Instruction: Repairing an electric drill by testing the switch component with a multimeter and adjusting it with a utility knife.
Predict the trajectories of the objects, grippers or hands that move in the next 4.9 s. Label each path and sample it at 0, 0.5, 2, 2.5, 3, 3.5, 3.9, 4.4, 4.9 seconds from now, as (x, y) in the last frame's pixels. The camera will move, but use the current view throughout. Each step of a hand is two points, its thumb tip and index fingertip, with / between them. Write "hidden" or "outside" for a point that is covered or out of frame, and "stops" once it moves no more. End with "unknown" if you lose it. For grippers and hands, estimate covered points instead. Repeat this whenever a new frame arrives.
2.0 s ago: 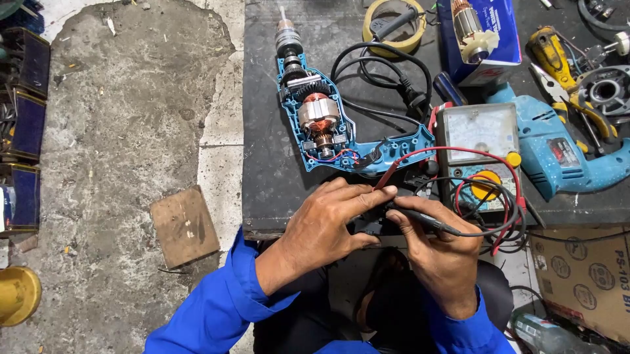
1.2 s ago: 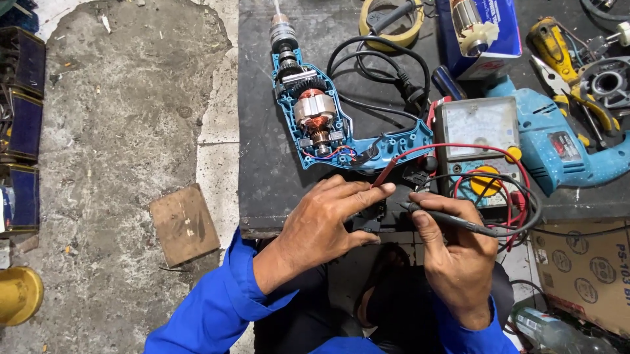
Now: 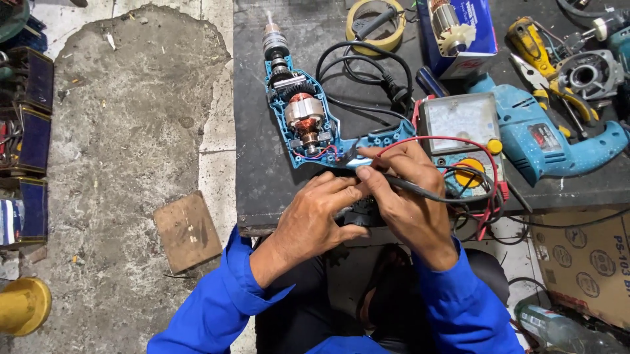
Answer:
black multimeter probe: (406, 185) (436, 188) (572, 128) stops
red multimeter probe: (372, 163) (376, 179) (591, 145) stops
black drill trigger switch: (360, 210) (363, 212) (360, 208) (352, 216) (344, 215) (348, 210) stops
red utility knife: (417, 114) (417, 114) (417, 114) (417, 114) (414, 138) (413, 156) (405, 187) (404, 199) (402, 212)
small black plastic switch cover: (403, 170) (403, 170) (403, 170) (403, 170) (402, 175) hidden hidden hidden (384, 236)
left hand: (369, 235)/(372, 185) (372, 232)/(377, 197) (376, 230)/(368, 192) (368, 242)/(357, 203) (340, 238)/(351, 210) (361, 227)/(351, 208) (360, 220)/(351, 206) (355, 220)/(352, 202) (355, 220)/(351, 185)
right hand: (363, 169)/(361, 150) (384, 163)/(377, 167) (567, 187)/(556, 170) (401, 193)/(411, 182) (401, 191)/(419, 175) (421, 207)/(435, 156) (399, 234)/(418, 208) (396, 253)/(399, 213) (381, 267)/(379, 233)

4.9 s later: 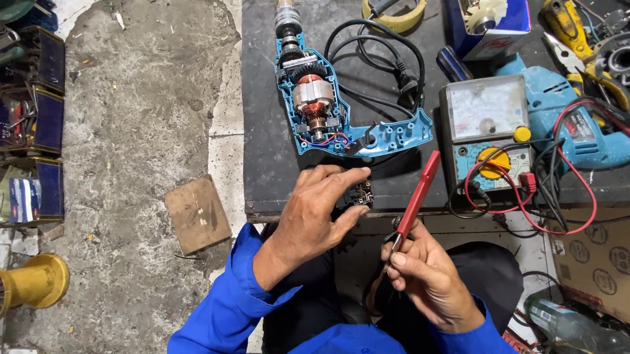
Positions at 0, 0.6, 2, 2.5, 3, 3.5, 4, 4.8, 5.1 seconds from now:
black drill trigger switch: (357, 195) (358, 197) (333, 173) (342, 171) (348, 187) (360, 199) stops
red utility knife: (416, 202) (415, 242) (482, 203) (492, 233) (492, 243) (488, 253) (482, 247) (478, 244) (474, 244)
small black plastic switch cover: (397, 226) (367, 262) hidden (427, 156) stops
left hand: (367, 209)/(364, 172) (366, 210)/(365, 178) (315, 158)/(340, 153) (338, 177)/(340, 158) (360, 200)/(348, 173) (367, 204)/(369, 186) (370, 210)/(370, 200) (374, 213)/(369, 184) (374, 213)/(369, 185)
right hand: (392, 257)/(391, 222) (365, 271)/(371, 259) (411, 188)/(429, 148) (414, 208)/(421, 193) (421, 217)/(430, 201) (418, 221)/(428, 206) (416, 218)/(427, 203) stops

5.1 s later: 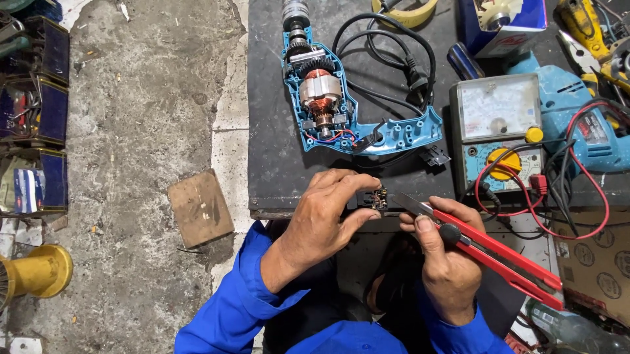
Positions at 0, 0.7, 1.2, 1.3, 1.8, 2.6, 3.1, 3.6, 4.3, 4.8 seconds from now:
black drill trigger switch: (370, 200) (371, 201) (372, 204) (372, 204) (378, 201) (383, 198) stops
red utility knife: (482, 249) (475, 253) (471, 255) (471, 255) (472, 240) (461, 239) (454, 241) (453, 245) (449, 246) (451, 249)
left hand: (380, 214)/(375, 185) (380, 215)/(374, 187) (379, 216)/(375, 191) (379, 216)/(375, 190) (379, 214)/(379, 202) stops
right hand: (422, 218)/(432, 202) (412, 221)/(422, 207) (407, 222)/(418, 208) (406, 222)/(418, 208) (410, 214)/(420, 200) (411, 213)/(417, 201) (410, 214)/(415, 203) (408, 215)/(414, 205) stops

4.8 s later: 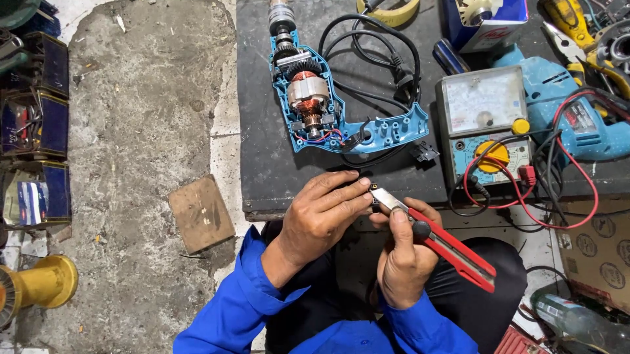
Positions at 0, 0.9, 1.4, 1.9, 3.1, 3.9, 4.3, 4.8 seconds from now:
red utility knife: (441, 242) (475, 70) (479, 67) (478, 72) stops
small brass switch contact: hidden hidden hidden hidden hidden (376, 191) (392, 188) (392, 181)
right hand: (397, 212)/(406, 201) (480, 116)/(491, 90) (485, 120)/(510, 93) (371, 193)/(377, 193) (374, 191)/(372, 194) (386, 183)/(382, 184) (403, 187)/(395, 189) (397, 181)/(399, 183)

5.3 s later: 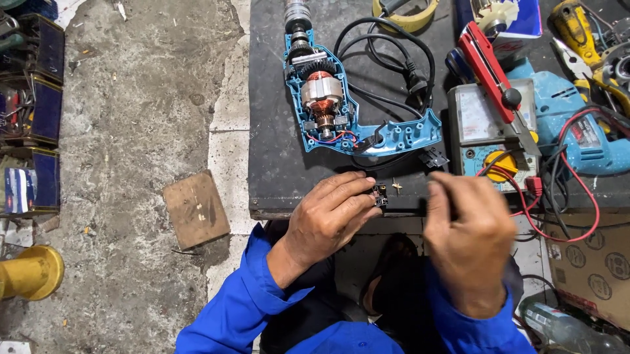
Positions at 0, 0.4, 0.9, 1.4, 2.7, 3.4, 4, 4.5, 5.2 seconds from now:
black drill trigger switch: (379, 195) (379, 195) (380, 195) (381, 194) (380, 195) (381, 197) (381, 199) (379, 198) (372, 180)
red utility knife: (496, 84) (497, 78) (525, 67) (547, 170) (446, 166) (455, 149) (513, 135) (479, 114) (479, 125)
left hand: (380, 208)/(372, 199) (381, 210)/(373, 198) (382, 209)/(373, 197) (382, 209)/(376, 193) (381, 209)/(374, 192) (380, 209)/(375, 193) (388, 214)/(382, 186) (385, 207)/(383, 185) (375, 180)/(378, 169)
right hand: (436, 182)/(437, 173) (497, 132)/(525, 118) (522, 122)/(547, 80) (466, 179)/(510, 152) (396, 191)/(415, 172) (402, 186)/(415, 170) (449, 174)/(469, 154) (444, 172)/(467, 139) (446, 180)/(469, 146)

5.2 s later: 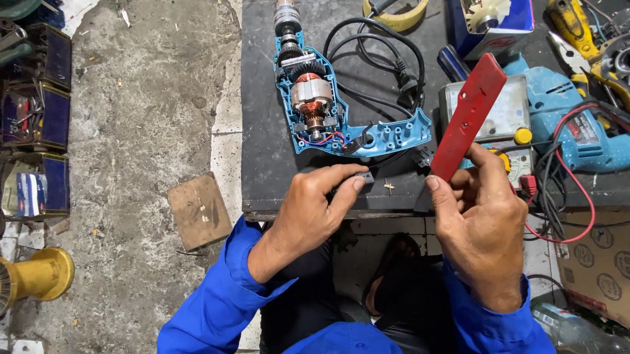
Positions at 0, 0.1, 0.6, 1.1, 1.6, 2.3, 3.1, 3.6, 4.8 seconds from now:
black drill trigger switch: (360, 182) (361, 180) (360, 187) (352, 187) (350, 179) (345, 177) (346, 178) (340, 177) (321, 173)
red utility knife: (464, 125) (464, 126) (463, 126) (468, 122) (465, 123) (472, 123) (530, 185) (516, 242) (432, 225)
left hand: (362, 182)/(367, 170) (360, 175)/(365, 170) (362, 169)/(339, 200) (350, 165)/(340, 191) (360, 175)/(358, 172) (335, 159)/(355, 164) (336, 189)/(345, 192) (346, 197)/(351, 191) (349, 198)/(356, 189)
right hand: (434, 180)/(457, 145) (434, 181)/(458, 147) (433, 182)/(455, 147) (435, 178)/(460, 140) (431, 178)/(455, 142) (437, 180)/(463, 147) (469, 190)/(512, 179) (452, 223)/(486, 214) (440, 265)/(414, 230)

